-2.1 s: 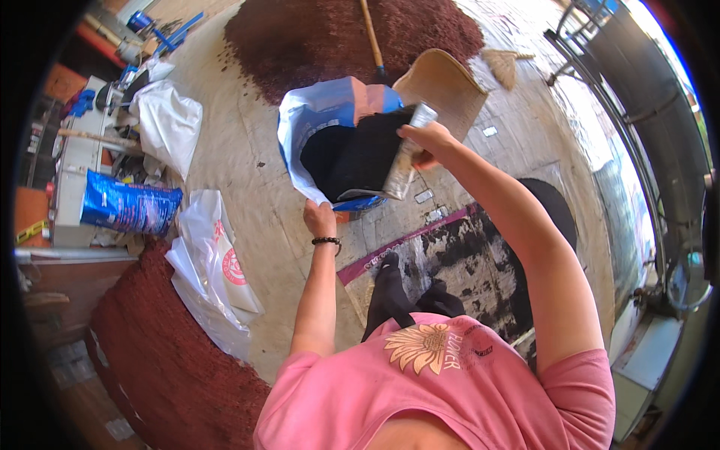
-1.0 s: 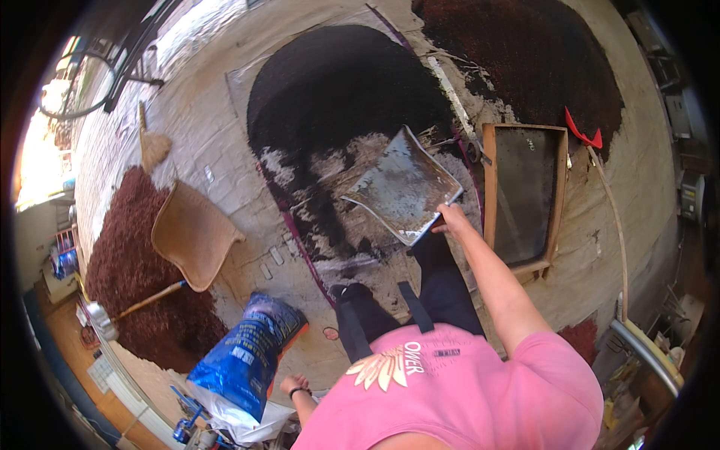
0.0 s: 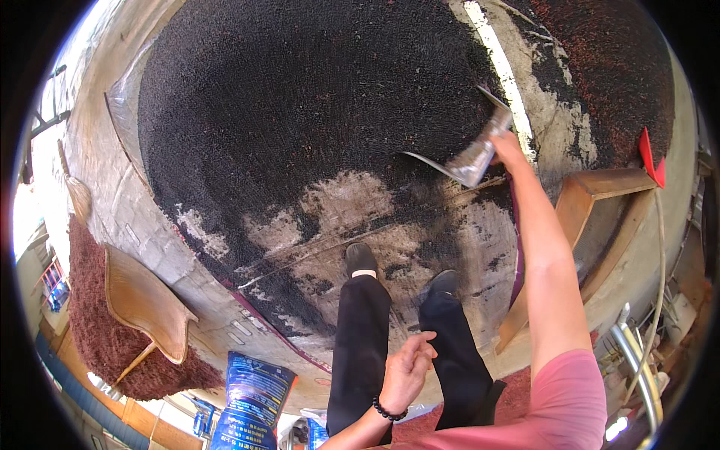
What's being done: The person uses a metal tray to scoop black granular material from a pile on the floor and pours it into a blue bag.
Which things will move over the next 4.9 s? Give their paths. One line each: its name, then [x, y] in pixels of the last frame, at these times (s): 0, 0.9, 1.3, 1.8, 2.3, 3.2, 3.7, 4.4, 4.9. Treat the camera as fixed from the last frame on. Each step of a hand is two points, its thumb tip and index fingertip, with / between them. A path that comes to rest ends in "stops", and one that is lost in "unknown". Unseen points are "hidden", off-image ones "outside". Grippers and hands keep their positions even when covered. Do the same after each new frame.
metal scoop tray: [467, 146] [351, 122] [352, 156] outside outside outside outside outside [297, 442]
open blue plastic sack: [250, 407] [250, 407] [250, 407] [250, 407] [250, 407] [234, 409] [231, 406] [251, 419] [249, 422]
left hand: [425, 355]/[433, 337] [429, 345]/[433, 331] [386, 353]/[387, 341] outside outside outside outside outside outside/[303, 446]
right hand: [490, 138]/[489, 138] [397, 161]/[395, 166] [443, 214]/[440, 212] outside outside outside outside outside outside

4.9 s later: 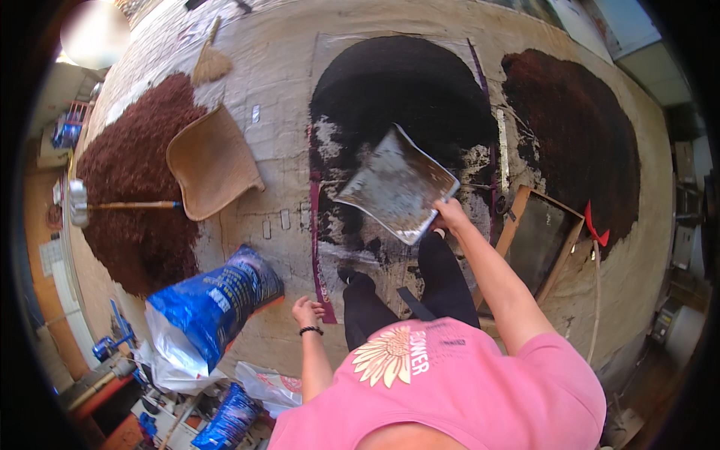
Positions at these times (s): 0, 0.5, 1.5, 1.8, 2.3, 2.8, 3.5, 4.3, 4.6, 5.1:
metal scoop tray: [398, 186] [446, 200] [421, 140] [419, 134] [433, 126] [443, 119] [260, 258] [181, 325] [163, 339] [296, 183]
open blue plastic sack: [212, 315] [212, 315] [212, 315] [212, 315] [212, 315] [212, 315] [212, 315] [212, 298] [212, 302] [214, 313]
left hand: [310, 303]/[307, 296] [427, 232]/[429, 226] [425, 200]/[428, 198] [425, 201]/[428, 198] [382, 232]/[385, 227] [366, 328]/[365, 324] [235, 361]/[239, 360] [227, 352]/[229, 348] [225, 360]/[227, 357] [248, 360]/[254, 358]
right hand: [436, 203]/[434, 206] [460, 218]/[458, 219] [427, 155]/[427, 156] [430, 155]/[429, 156] [454, 155]/[452, 153] [476, 154]/[473, 151] [301, 262]/[295, 258] [167, 312]/[172, 306] [149, 335]/[157, 327] [338, 185]/[341, 191]

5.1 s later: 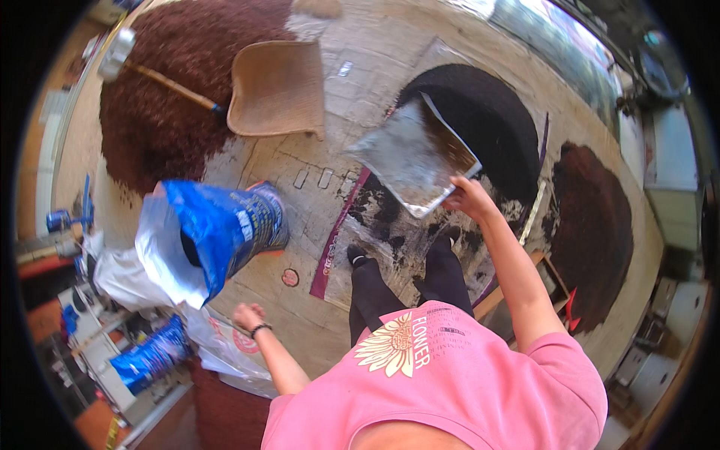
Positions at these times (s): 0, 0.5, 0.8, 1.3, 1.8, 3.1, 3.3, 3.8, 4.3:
metal scoop tray: [414, 155] [455, 212] [439, 197] [455, 151] [454, 153] [517, 150] [515, 147] [417, 146] [230, 198]
left hand: [240, 304]/[249, 305] [430, 245]/[432, 241] [453, 239]/[454, 241] [449, 216]/[452, 214] [454, 210]/[456, 208] [379, 270]/[381, 267] [383, 288]/[384, 283] [325, 280]/[323, 275] [227, 302]/[208, 293]
right hand: [455, 179]/[448, 184] [461, 234]/[458, 234] [440, 216]/[437, 216] [454, 161]/[452, 161] [454, 173]/[453, 173] [529, 185]/[525, 182] [535, 186]/[531, 183] [470, 170]/[463, 169] [280, 179]/[284, 182]

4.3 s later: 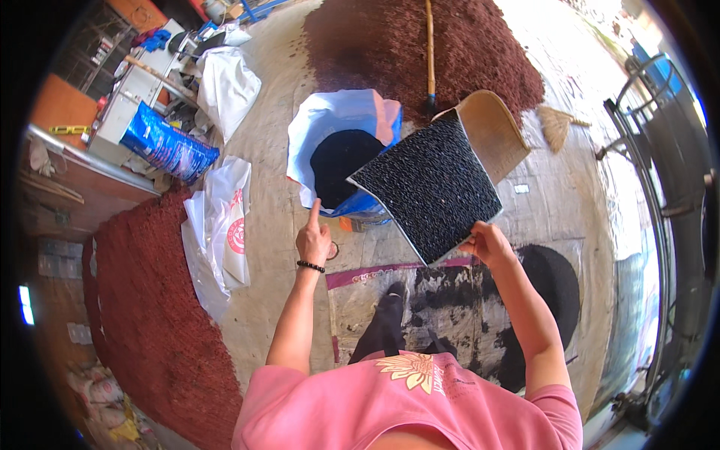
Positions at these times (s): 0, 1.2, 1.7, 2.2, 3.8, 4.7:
metal scoop tray: [430, 187] [496, 206] [521, 366] [512, 367] [534, 228] [526, 226]
open blue plastic sack: [341, 155] [335, 157] [327, 159] [338, 172] [315, 169] [315, 169]
left hand: [320, 227]/[317, 202] [312, 213]/[311, 210] [321, 206]/[322, 208] [429, 154]/[422, 148] [575, 205]/[572, 206] [557, 219]/[555, 221]
right hand: [473, 226]/[473, 231] [533, 224]/[527, 241] [522, 390]/[515, 389] [504, 383]/[496, 380] [536, 210]/[536, 208] [526, 214]/[526, 211]

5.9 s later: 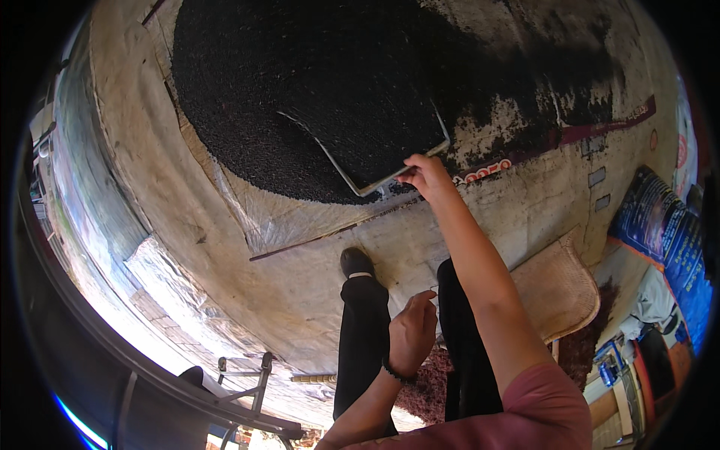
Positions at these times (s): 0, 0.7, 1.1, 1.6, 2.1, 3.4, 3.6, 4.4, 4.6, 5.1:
metal scoop tray: [366, 126] outside hidden hidden hidden hidden hidden hidden [630, 247] [457, 178]
left hand: [430, 306]/[431, 297] [368, 404]/[367, 392] [342, 412]/[345, 405] [351, 405]/[351, 383] [566, 361]/[569, 341] [643, 293]/[640, 266] [614, 312]/[613, 287] [343, 400]/[341, 387] [352, 394]/[358, 383] [483, 302]/[484, 293]
right hand: [409, 158]/[405, 161] [608, 192]/[590, 200] unknown

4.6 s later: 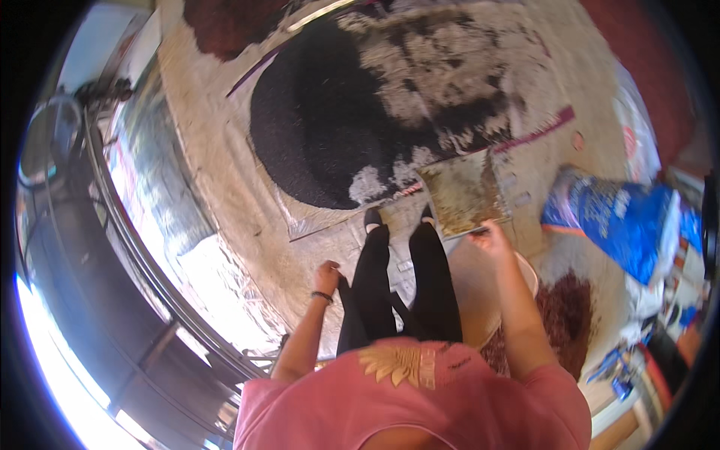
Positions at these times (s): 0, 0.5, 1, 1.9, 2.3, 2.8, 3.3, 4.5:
metal scoop tray: [466, 192] [403, 194] [357, 147] [353, 137] [371, 123] [491, 126] [639, 207] [648, 265]
left hand: [333, 271]/[337, 268] [401, 240]/[403, 237] [395, 225]/[395, 220] [386, 236]/[387, 232] [373, 256]/[376, 251] [385, 250]/[388, 244] [454, 208]/[457, 205] [533, 147]/[533, 149]
right hand: [483, 221]/[476, 223] [417, 208]/[417, 210] [371, 156]/[371, 158] [383, 156]/[382, 157] [407, 155]/[403, 153] [519, 188]/[513, 180] [623, 260]/[621, 250] [653, 284]/[644, 286]

